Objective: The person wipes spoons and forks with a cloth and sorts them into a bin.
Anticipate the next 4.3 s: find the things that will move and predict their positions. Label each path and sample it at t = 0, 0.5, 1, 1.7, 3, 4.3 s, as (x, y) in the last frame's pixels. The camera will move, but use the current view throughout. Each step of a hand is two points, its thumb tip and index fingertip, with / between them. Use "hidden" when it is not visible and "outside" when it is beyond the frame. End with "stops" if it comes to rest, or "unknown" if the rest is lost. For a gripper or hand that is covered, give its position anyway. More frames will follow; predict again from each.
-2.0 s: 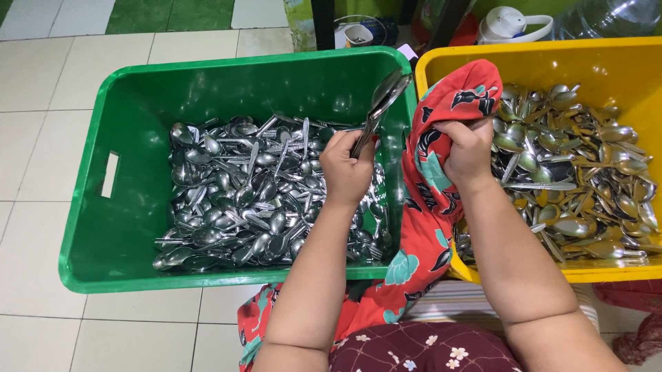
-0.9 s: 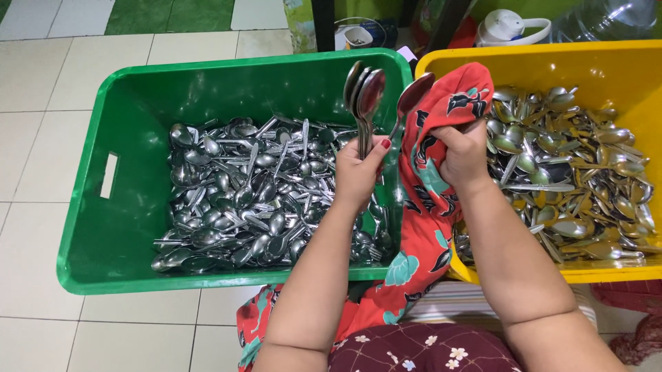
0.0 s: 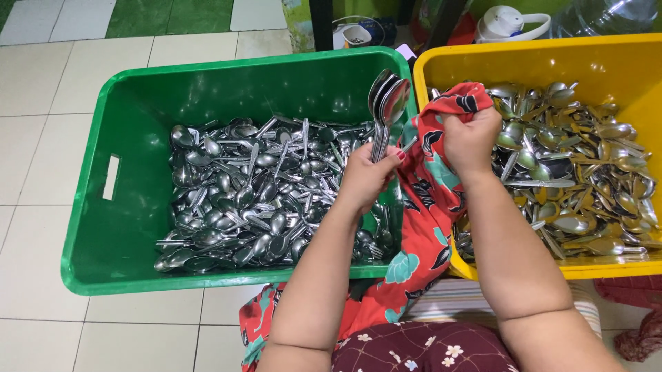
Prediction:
bunch of steel spoons: (384, 114) (368, 115) (360, 115) (364, 113) (383, 123) (375, 132)
steel spoon: (411, 142) (414, 114) (415, 110) (450, 107) hidden hidden
steel spoon: hidden hidden hidden hidden (403, 120) (412, 140)
left hand: (401, 156)/(397, 156) (395, 149)/(395, 150) (389, 148)/(384, 151) (403, 151)/(387, 156) (399, 165)/(401, 164) (396, 168)/(394, 170)
right hand: (442, 106)/(442, 104) (426, 113)/(419, 107) (407, 134)/(404, 123) (464, 94)/(430, 94) (412, 138)/(420, 111) (440, 108)/(436, 106)

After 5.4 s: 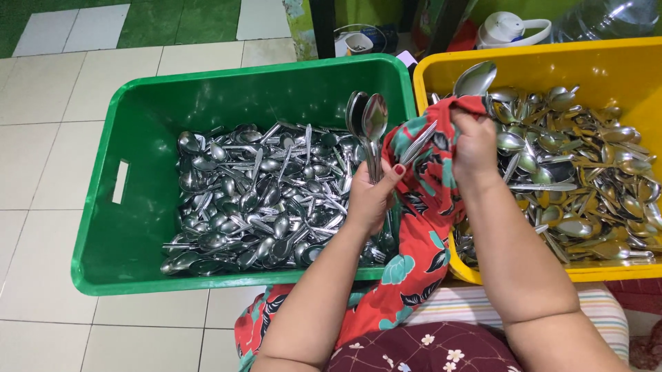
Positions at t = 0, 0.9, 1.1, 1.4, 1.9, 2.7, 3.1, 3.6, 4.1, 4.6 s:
red floral cloth: (426, 207) (425, 208) (427, 205) (426, 206) (425, 212) (421, 209) (420, 220) (425, 207) (421, 218) (427, 206)
bunch of steel spoons: (369, 132) (360, 130) (365, 127) (372, 128) (381, 130) (367, 131) (352, 130) (359, 130) (354, 130) (367, 127)
steel spoon: (445, 116) (503, 75) hidden hidden hidden hidden hidden hidden hidden hidden
steel spoon: hidden hidden (383, 123) (403, 126) hidden hidden (403, 120) (436, 117) (446, 97) hidden
left hand: (397, 168)/(385, 174) (369, 164)/(381, 159) (377, 164)/(388, 160) (391, 165)/(399, 161) (399, 171)/(397, 174) (394, 167)/(392, 173) (386, 167)/(382, 166) (394, 165)/(384, 172) (386, 159)/(380, 169) (386, 161)/(395, 154)
right hand: (455, 105)/(449, 100) (439, 113)/(444, 103) (466, 102)/(455, 98) (431, 134)/(431, 109) (411, 130)/(415, 117) (419, 119)/(419, 109) (393, 147)/(390, 137) (446, 110)/(439, 100) (396, 153)/(390, 140) (471, 93)/(463, 95)

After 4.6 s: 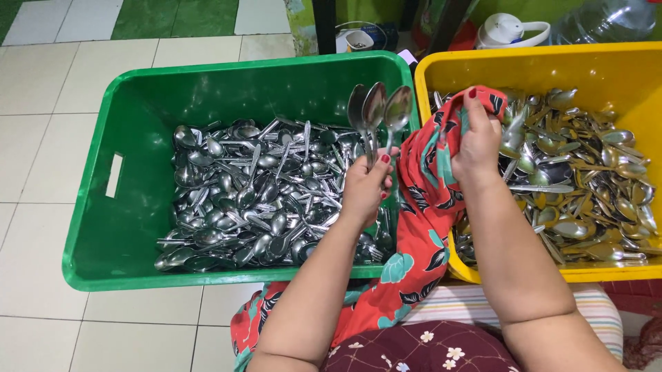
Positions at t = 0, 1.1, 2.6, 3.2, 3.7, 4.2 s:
bunch of steel spoons: (367, 124) (382, 129) (360, 127) (349, 125) (360, 127) (369, 125)
steel spoon: (393, 122) (412, 151) (442, 104) (456, 76) hidden hidden
left hand: (386, 159)/(395, 152) (402, 169)/(402, 171) (390, 159)/(383, 170) (373, 155)/(378, 161) (367, 160)/(386, 152) (401, 165)/(391, 145)
right hand: (473, 92)/(465, 93) (435, 110)/(437, 107) (438, 115)/(433, 103) (402, 135)/(404, 123) (438, 124)/(445, 104) (432, 129)/(421, 115)

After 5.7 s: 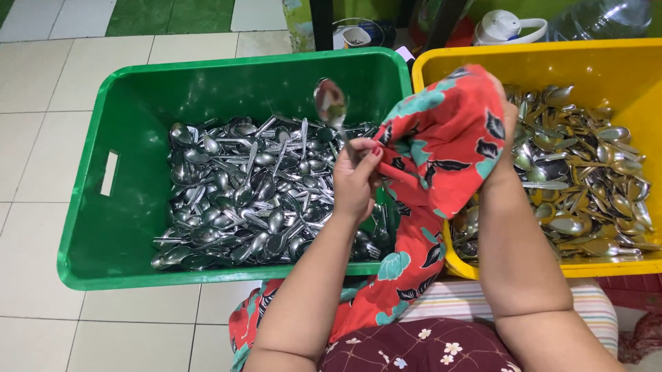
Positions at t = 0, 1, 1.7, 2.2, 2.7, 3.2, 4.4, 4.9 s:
red floral cloth: (432, 181) (422, 205) (424, 203) (423, 206) (424, 202) (428, 195) (423, 207) (424, 208)
bunch of steel spoons: (337, 118) (367, 121) (383, 125) (397, 129) (395, 122) (392, 129) (389, 127) (378, 126)
steel spoon: hidden hidden hidden hidden hidden hidden (418, 115) (414, 129)
left hand: (375, 152)/(372, 147) (399, 166)/(394, 142) (410, 169)/(403, 161) (387, 157)/(408, 155) (397, 158)/(404, 157) (412, 174)/(409, 172) (398, 164)/(406, 165) (398, 164)/(398, 168)
right hand: (488, 87)/(476, 67) (444, 114)/(450, 93) (438, 122)/(447, 94) (430, 129)/(445, 93) (426, 139)/(426, 95) (438, 123)/(456, 100) (407, 134)/(412, 113) (419, 127)/(414, 110)

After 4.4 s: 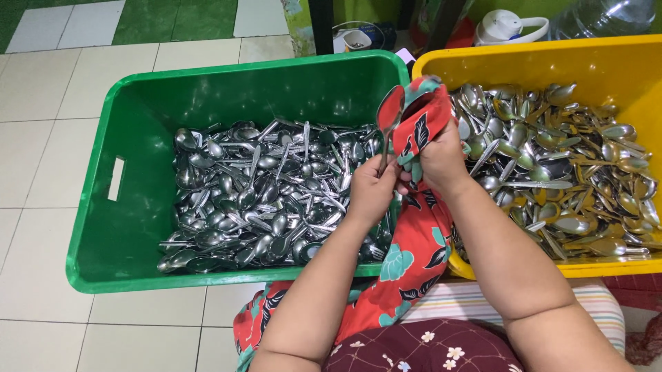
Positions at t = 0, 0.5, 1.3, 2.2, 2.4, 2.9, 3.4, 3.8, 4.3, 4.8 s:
bunch of steel spoons: (387, 126) (376, 125) (378, 124) (367, 124) (371, 122) (353, 124) (346, 125) (385, 123) (395, 140) (404, 156)
steel spoon: (415, 114) (412, 127) (407, 147) (403, 116) (426, 113) (436, 104) (456, 64) hidden hidden hidden
left hand: (396, 162)/(404, 164) (396, 163)/(397, 167) (396, 163)/(396, 167) (389, 158)/(392, 162) (389, 159)/(393, 159) (391, 158)/(382, 164) (382, 154)/(379, 158) (381, 157)/(398, 165) (390, 168)/(397, 183) (399, 172)/(404, 185)
right hand: (404, 132)/(409, 111) (416, 125)/(411, 109) (442, 109)/(436, 99) (402, 134)/(394, 125) (435, 100)/(412, 96) (439, 100)/(422, 93) (414, 124)/(412, 111) (436, 114)/(440, 92) (401, 134)/(399, 113) (432, 114)/(432, 102)

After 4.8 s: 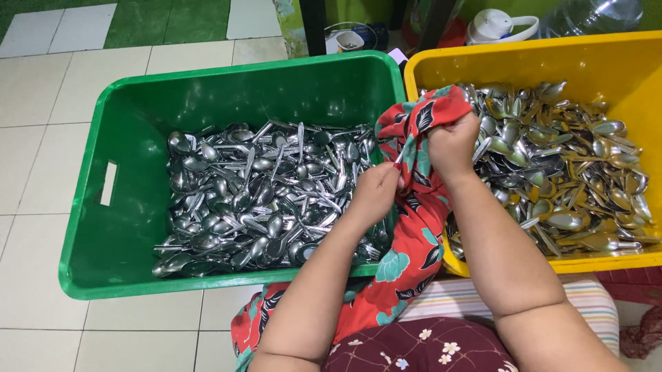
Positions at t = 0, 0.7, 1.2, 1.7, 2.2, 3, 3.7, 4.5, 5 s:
red floral cloth: (419, 205) (416, 213) (426, 201) (417, 212) (425, 193) (423, 181) (417, 171) (417, 177) (415, 176)
bunch of steel spoons: (400, 155) (390, 124) (449, 111) (417, 89) hidden hidden hidden hidden hidden
left hand: (395, 171)/(400, 184) (378, 162)/(388, 164) (395, 165)/(399, 157) (385, 162)/(383, 160) (303, 125)/(300, 125) (297, 154)/(298, 152) (316, 162)/(317, 158) (293, 129)/(284, 118) (290, 180)/(276, 180)
right hand: (427, 114)/(427, 101) (386, 146)/(386, 134) (471, 92)/(460, 89) (398, 130)/(398, 117) (482, 105)/(496, 95) (467, 103)/(460, 88) (449, 103)/(448, 89) (450, 101)/(446, 88) (441, 101)/(438, 88)

